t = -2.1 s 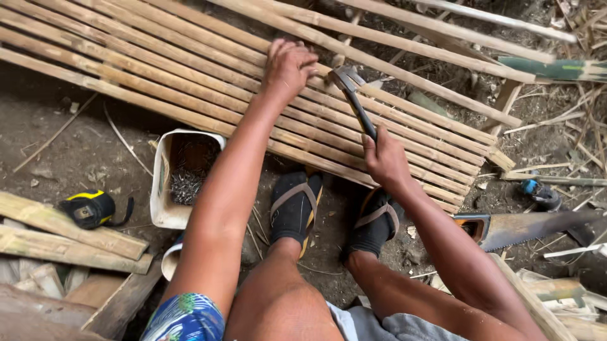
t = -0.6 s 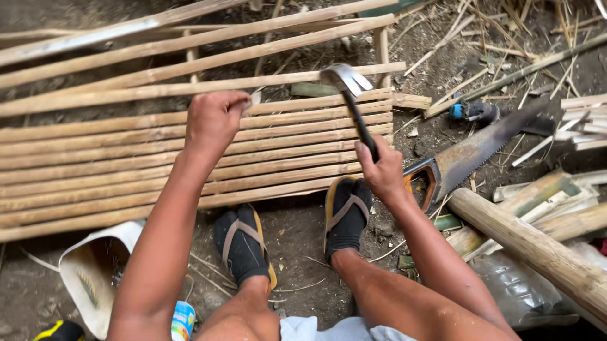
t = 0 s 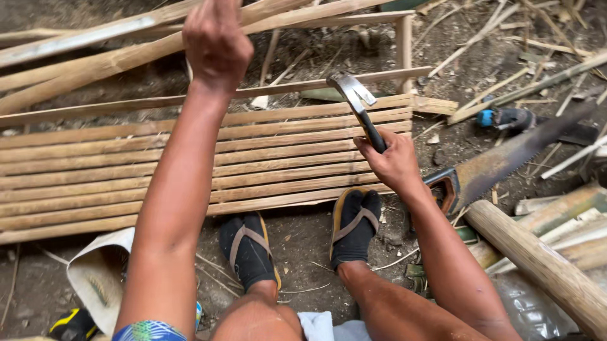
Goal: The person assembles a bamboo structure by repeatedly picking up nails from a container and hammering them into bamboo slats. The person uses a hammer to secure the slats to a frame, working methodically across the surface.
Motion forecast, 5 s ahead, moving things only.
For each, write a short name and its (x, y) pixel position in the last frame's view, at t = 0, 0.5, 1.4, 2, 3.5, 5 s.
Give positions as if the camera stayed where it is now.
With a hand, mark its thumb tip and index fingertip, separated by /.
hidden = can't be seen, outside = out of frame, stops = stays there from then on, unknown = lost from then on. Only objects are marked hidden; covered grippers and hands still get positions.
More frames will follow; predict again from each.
claw hammer with black and yellow handle: (364, 118) (454, 115) (431, 52) (433, 59) (442, 122) (451, 134)
long bamboo slat: (171, 45) (192, 67) (201, 119) (201, 123) (229, 114) (230, 112)
left hand: (230, 9)/outside (242, 24)/(250, 20) (253, 93)/(258, 100) (251, 85)/(254, 84) (406, 80)/(404, 81) (392, 73)/(378, 83)
right hand: (359, 143)/(369, 151) (415, 131)/(411, 139) (411, 80)/(417, 76) (408, 82)/(414, 76) (437, 149)/(438, 153) (442, 152)/(444, 152)

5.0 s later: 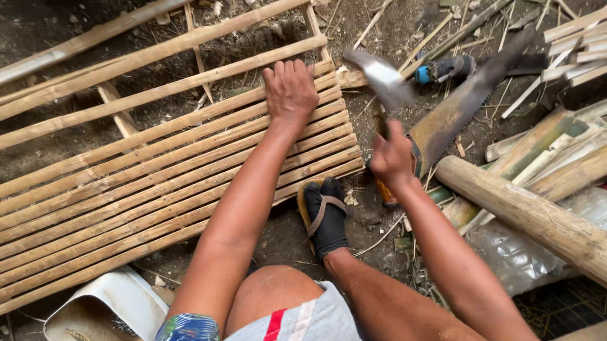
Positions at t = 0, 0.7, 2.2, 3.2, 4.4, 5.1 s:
claw hammer with black and yellow handle: (382, 114) (289, 111) (106, 266) (145, 183) (130, 200) (127, 211)
long bamboo slat: (171, 142) (109, 163) stops
small metal nail: hidden hidden outside (110, 164) hidden hidden
left hand: (311, 65)/(303, 78) (239, 110)/(235, 89) outside (105, 167)/(106, 167) (97, 178)/(90, 174) (26, 250)/(16, 242)
right hand: (378, 134)/(382, 132) (305, 146)/(312, 147) (142, 284)/(167, 271) (178, 208)/(203, 204) (158, 214)/(172, 207) (160, 237)/(177, 226)

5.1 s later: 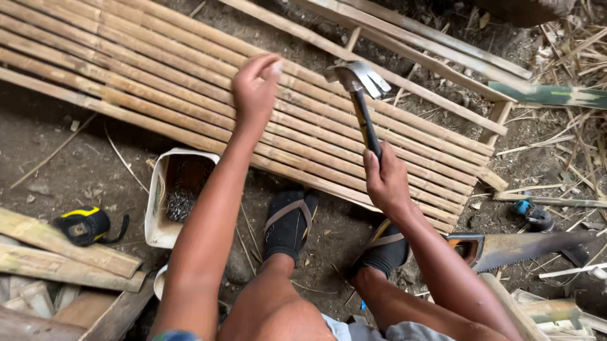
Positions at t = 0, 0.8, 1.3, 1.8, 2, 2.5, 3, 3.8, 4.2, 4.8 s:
claw hammer with black and yellow handle: (363, 116) (255, 169) (386, 165) (355, 167) (286, 182) (443, 169) (542, 146) (557, 146) (599, 161) (578, 199)
long bamboo slat: (375, 23) (375, 23) (375, 23) (375, 23) (375, 23) (375, 23) (375, 23) outside outside (526, 89)
left hand: (275, 71)/(274, 60) (196, 162)/(198, 164) (217, 161)/(215, 159) (172, 174)/(162, 171) (164, 176)/(161, 175) (377, 129)/(380, 123) (436, 43)/(436, 46) (432, 36)/(437, 36) outside/(496, 19) (460, 116)/(462, 124)
right hand: (365, 150)/(369, 154) (278, 192)/(291, 190) (394, 199)/(396, 204) (368, 202)/(372, 205) (311, 211)/(319, 212) (418, 173)/(419, 181) (521, 139)/(516, 141) (535, 139)/(530, 141) (582, 145)/(579, 144) (556, 182)/(577, 183)

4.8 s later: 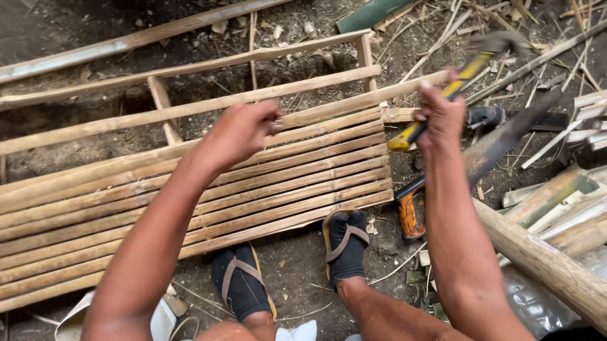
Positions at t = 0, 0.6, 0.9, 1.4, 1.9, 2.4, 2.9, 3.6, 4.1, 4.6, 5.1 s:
claw hammer with black and yellow handle: (455, 87) (395, 76) (393, 70) (437, 91) (411, 105) (464, 106) (510, 129) (164, 251) (131, 318) (134, 318) (187, 180)
long bamboo slat: (213, 144) (177, 139) (179, 132) (201, 120) (196, 116) (192, 124) (193, 124) (136, 132) stops
left hand: (266, 126)/(277, 128) (216, 121)/(215, 121) (309, 101)/(314, 101) (368, 74)/(368, 70) (369, 70)/(368, 73) (356, 81)/(347, 88) (353, 82)/(350, 86) (103, 300)/(85, 290) (133, 304)/(154, 302) (126, 317)/(131, 311) (128, 206)/(130, 202)
right hand: (423, 88)/(447, 69) (373, 80)/(380, 73) (370, 75)/(377, 70) (432, 114)/(434, 91) (413, 134)/(410, 142) (444, 152)/(431, 156) (444, 155)/(435, 149) (199, 261)/(211, 248) (156, 322)/(175, 304) (161, 323)/(180, 307) (215, 206)/(233, 204)

